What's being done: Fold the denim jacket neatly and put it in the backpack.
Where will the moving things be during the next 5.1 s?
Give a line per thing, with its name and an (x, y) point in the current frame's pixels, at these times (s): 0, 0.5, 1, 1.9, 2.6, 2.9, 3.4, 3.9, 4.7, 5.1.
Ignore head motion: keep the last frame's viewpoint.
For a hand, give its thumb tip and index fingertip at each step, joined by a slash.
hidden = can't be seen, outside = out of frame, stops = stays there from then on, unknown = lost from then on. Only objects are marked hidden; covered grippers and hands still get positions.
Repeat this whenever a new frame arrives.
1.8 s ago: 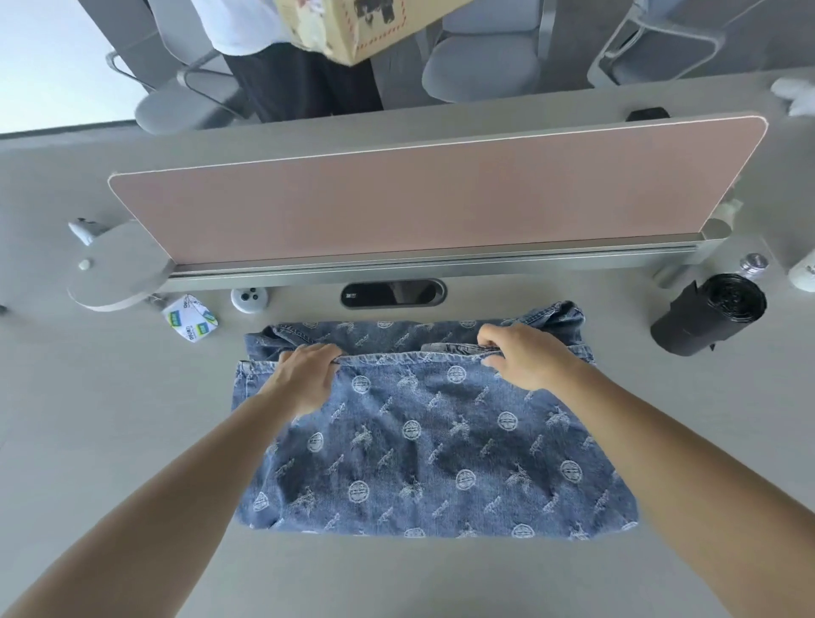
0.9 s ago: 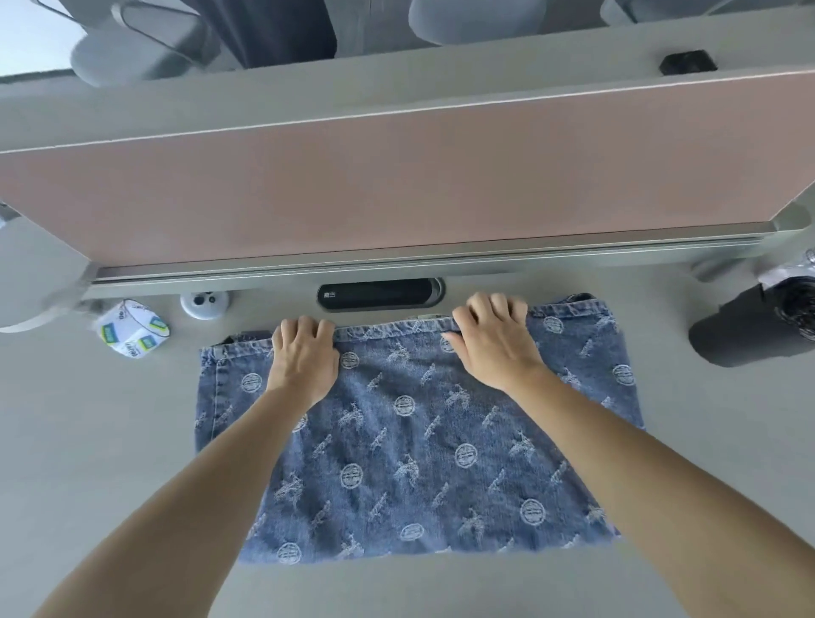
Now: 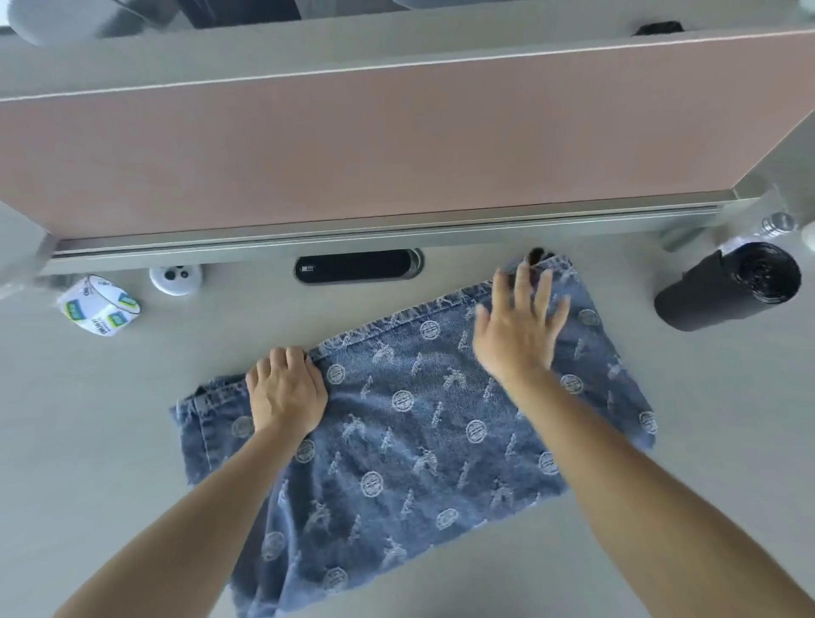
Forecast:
blue patterned denim jacket: (414, 427) (406, 438) (399, 472) (340, 496) (337, 506) (343, 480) (326, 506) outside (202, 504) (215, 572)
left hand: (308, 362)/(299, 367) (418, 346)/(379, 348) (362, 367)/(333, 388) (320, 586)/(312, 509) (299, 463)/(275, 413) (284, 441)/(251, 466) (241, 455)/(230, 481) (52, 499)/(65, 463) outside (25, 615)/(44, 593)
right hand: (481, 304)/(503, 270) (434, 409)/(444, 359) (455, 463)/(489, 417) (371, 577)/(396, 522) (385, 483)/(411, 433) (419, 437)/(449, 441) (381, 471)/(398, 479) (310, 607)/(400, 546) (349, 272)/(393, 253) outside/(375, 602)

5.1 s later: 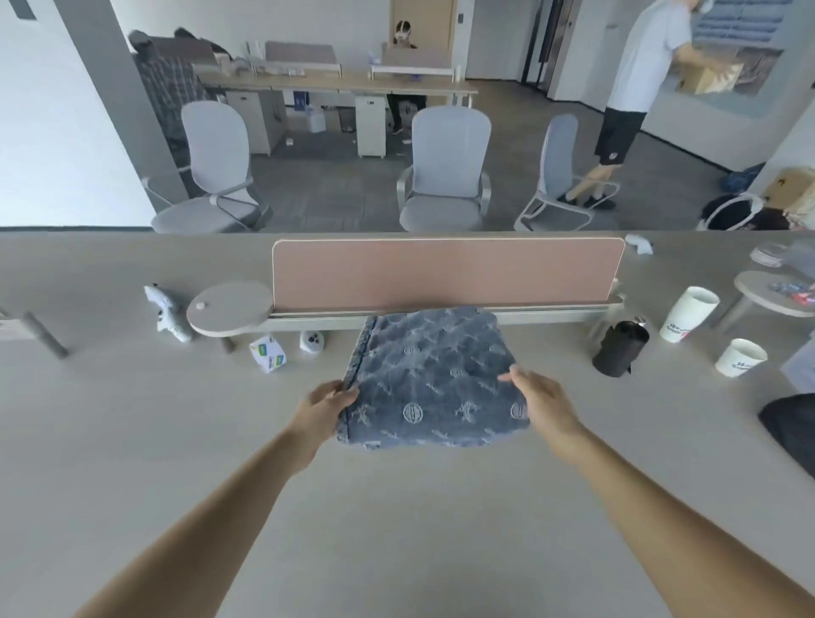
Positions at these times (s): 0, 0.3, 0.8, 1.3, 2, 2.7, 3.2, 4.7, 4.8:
blue patterned denim jacket: (433, 380) (427, 511) (426, 517) (425, 523) (421, 432) (420, 426) (422, 427) (266, 468) (172, 518)
left hand: (361, 392)/(360, 393) (347, 552)/(333, 583) (356, 505)/(342, 468) (416, 473)/(389, 440) (409, 391)/(379, 372) (421, 443)/(409, 411) (421, 439)/(409, 415) (221, 484)/(207, 509) (103, 554)/(93, 581)
right hand: (513, 369)/(496, 384) (512, 549)/(498, 584) (484, 503)/(490, 491) (429, 469)/(440, 442) (424, 390)/(426, 371) (428, 441)/(434, 414) (427, 441)/(434, 416) (280, 433)/(304, 421) (186, 488)/(223, 452)

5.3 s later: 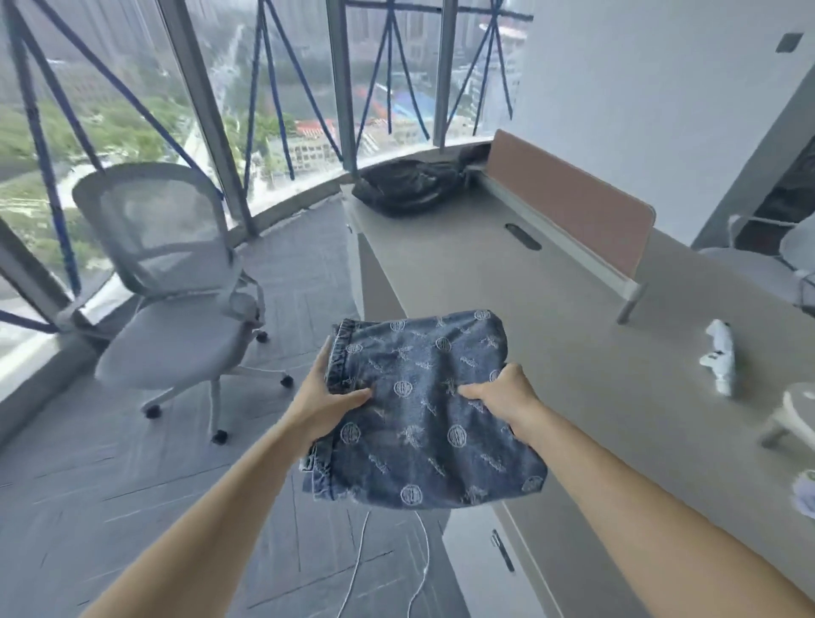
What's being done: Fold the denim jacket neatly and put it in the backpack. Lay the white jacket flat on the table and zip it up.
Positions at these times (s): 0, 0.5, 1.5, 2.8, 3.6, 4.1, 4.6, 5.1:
blue patterned denim jacket: (420, 410) (323, 289) (341, 146) (400, 157) (403, 153) hidden hidden hidden
left hand: (374, 390)/(337, 337) (287, 293)/(270, 271) (335, 153)/(335, 139) (411, 174)/(420, 174) (437, 193)/(442, 200) (421, 284)/(428, 293) (325, 460)/(344, 474) outside
right hand: (456, 391)/(483, 383) (346, 284)/(358, 257) (367, 161)/(382, 153) (416, 180)/(428, 182) (425, 215)/(431, 224) (340, 304)/(345, 321) (174, 479)/(179, 495) outside

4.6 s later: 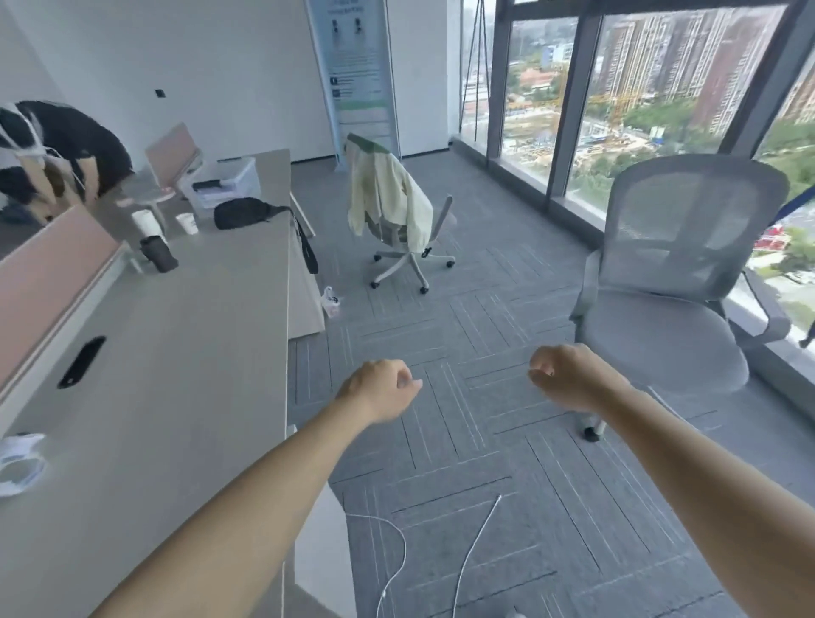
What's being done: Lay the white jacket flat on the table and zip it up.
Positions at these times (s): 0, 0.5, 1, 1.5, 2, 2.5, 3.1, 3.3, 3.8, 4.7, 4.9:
white and green hooded jacket: (387, 194) (387, 194) (387, 194) (387, 194) (387, 189) (386, 195) (360, 170) (359, 163) (364, 152) (381, 193) (381, 185)
left hand: (422, 380)/(409, 386) (432, 240)/(426, 247) (420, 173)/(418, 178) (413, 155)/(411, 156) (388, 144)/(372, 146) (372, 142)/(371, 146) (350, 82)/(349, 91) (346, 85)/(348, 94) (376, 92)/(362, 95) (376, 95)/(372, 98) (384, 105)/(389, 112)
right hand: (533, 370)/(528, 372) (508, 228)/(505, 233) (465, 165)/(464, 170) (439, 145)/(438, 150) (404, 139)/(404, 143) (375, 153)/(373, 156) (379, 145)/(378, 146) (373, 121)/(375, 125) (351, 72)/(351, 80) (390, 143)/(383, 142) (368, 112)/(373, 109)

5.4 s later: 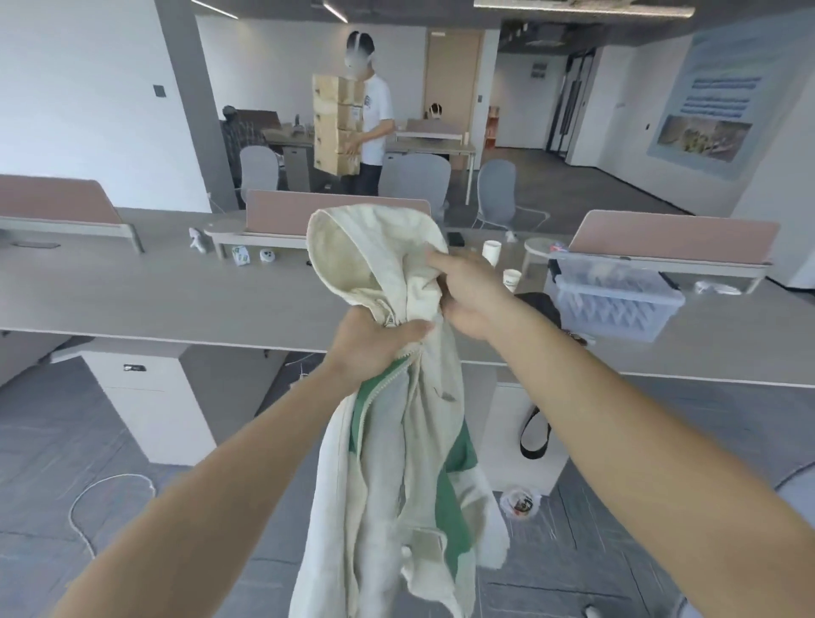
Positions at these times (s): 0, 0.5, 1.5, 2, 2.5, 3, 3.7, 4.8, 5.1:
white and green hooded jacket: (395, 420) (405, 403) (346, 297) (320, 271) (328, 280) (325, 305) (320, 281) (347, 276) (333, 277)
left hand: (435, 325)/(423, 304) (437, 310)/(429, 306) (313, 266)/(309, 236) (288, 254)/(290, 239) (284, 259)/(290, 246) (304, 298)/(305, 286) (279, 264)/(281, 252) (373, 267)/(370, 280) (365, 287)/(377, 276)
right hand: (419, 253)/(411, 256) (410, 342)/(412, 323) (381, 255)/(393, 248) (383, 236)/(373, 231) (339, 238)/(338, 233) (366, 319)/(372, 311) (370, 257)/(377, 249) (383, 288)/(380, 286) (362, 298)/(357, 297)

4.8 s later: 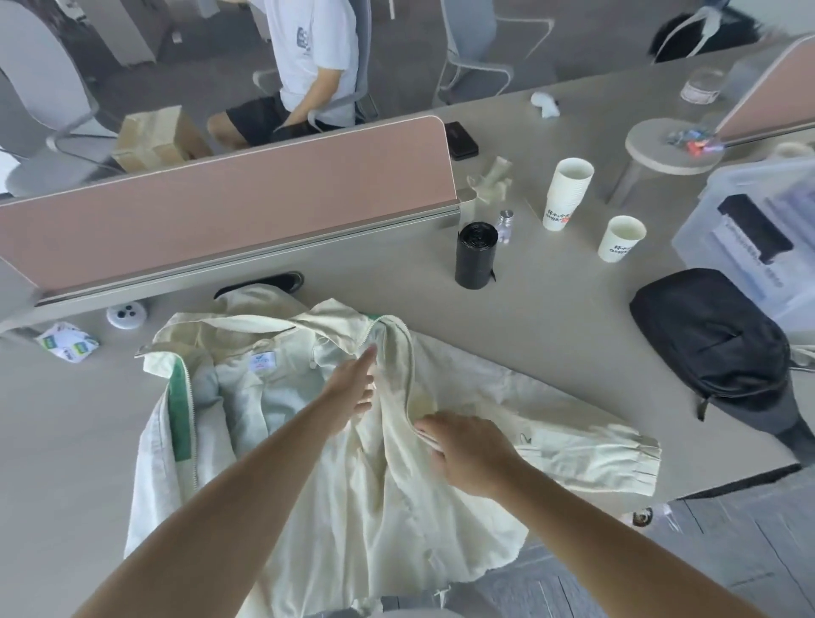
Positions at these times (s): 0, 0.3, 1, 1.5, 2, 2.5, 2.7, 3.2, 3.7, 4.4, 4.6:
white and green hooded jacket: (344, 452) (314, 458) (242, 498) (234, 506) (234, 513) (218, 511) (235, 502) (237, 502) (236, 470) (222, 492) (218, 496)
left hand: (377, 347)/(375, 364) (378, 400)/(386, 349) (306, 464)/(293, 405) (247, 460)/(295, 429) (261, 471)/(276, 429) (215, 475)/(232, 437) (260, 464)/(251, 436) (234, 455)/(242, 459) (226, 579)/(217, 585) (153, 565)/(144, 569) (121, 557)/(103, 560)
right hand: (441, 441)/(433, 440) (407, 499)/(389, 490) outside/(287, 600) outside outside (271, 497)/(285, 472) (275, 444)/(276, 410) (232, 392)/(245, 394) (247, 334)/(226, 319) (244, 492)/(234, 446) (239, 493)/(232, 444)

